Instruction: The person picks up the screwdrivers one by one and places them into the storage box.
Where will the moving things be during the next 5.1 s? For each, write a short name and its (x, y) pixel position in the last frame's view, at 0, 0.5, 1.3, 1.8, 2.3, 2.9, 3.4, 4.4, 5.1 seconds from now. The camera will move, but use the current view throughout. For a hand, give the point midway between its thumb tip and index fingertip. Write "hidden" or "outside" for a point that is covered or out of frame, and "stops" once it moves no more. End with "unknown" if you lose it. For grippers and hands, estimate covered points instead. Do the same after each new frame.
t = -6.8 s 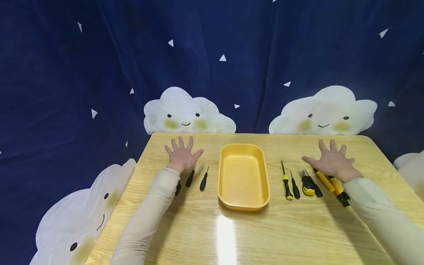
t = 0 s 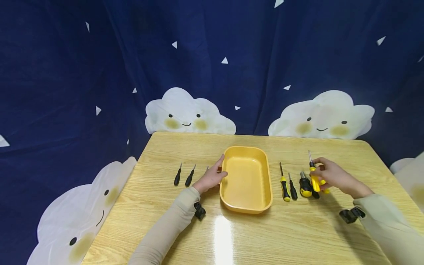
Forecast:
yellow-handled screwdriver: (314, 176) (301, 173) (280, 171) (273, 169) (267, 169) (260, 169) (256, 168) (246, 168) (242, 170)
right hand: (310, 167) (297, 164) (278, 163) (271, 162) (265, 162) (259, 162) (254, 161) (245, 161) (242, 163)

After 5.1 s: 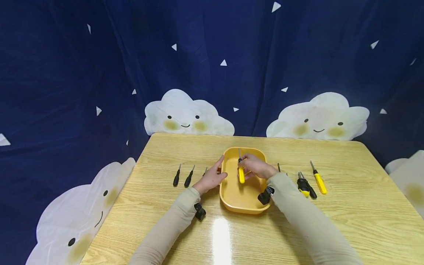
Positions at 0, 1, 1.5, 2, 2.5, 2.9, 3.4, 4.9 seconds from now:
yellow-handled screwdriver: (241, 170) (237, 177) (235, 178) (231, 181) stops
right hand: (240, 163) (236, 170) (235, 173) (234, 174) (234, 173) (236, 172) (239, 164) (279, 156)

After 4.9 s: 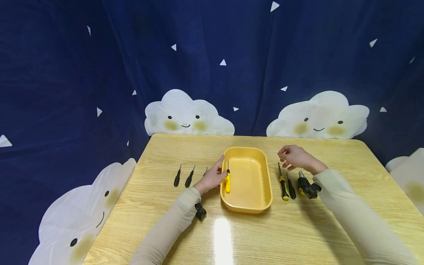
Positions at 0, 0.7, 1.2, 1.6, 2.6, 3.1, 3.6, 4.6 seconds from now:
right hand: (280, 156) (300, 160) (314, 165) unknown

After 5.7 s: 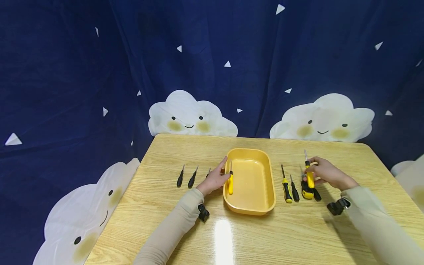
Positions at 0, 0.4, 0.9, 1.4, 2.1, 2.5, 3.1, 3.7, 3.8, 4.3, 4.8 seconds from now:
yellow-handled screwdriver: (309, 172) (305, 171) (299, 168) (291, 168) (280, 166) (275, 165) (268, 164) (263, 164) (262, 165) (256, 166) (251, 169)
right hand: (308, 165) (304, 163) (298, 161) (289, 161) (280, 158) (274, 157) (267, 156) (263, 157) (261, 158) (256, 159) (251, 162)

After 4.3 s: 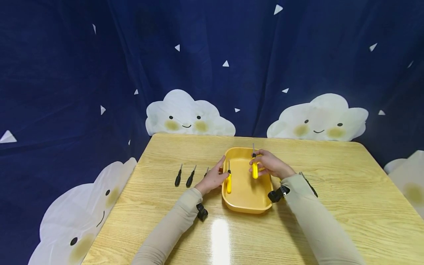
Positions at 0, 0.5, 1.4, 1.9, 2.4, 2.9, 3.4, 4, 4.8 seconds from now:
yellow-handled screwdriver: (254, 165) (250, 168) (242, 173) (242, 175) (242, 179) (234, 180) stops
right hand: (254, 158) (249, 161) (242, 166) (241, 169) (241, 173) (241, 173) (241, 170) (245, 161) (264, 156)

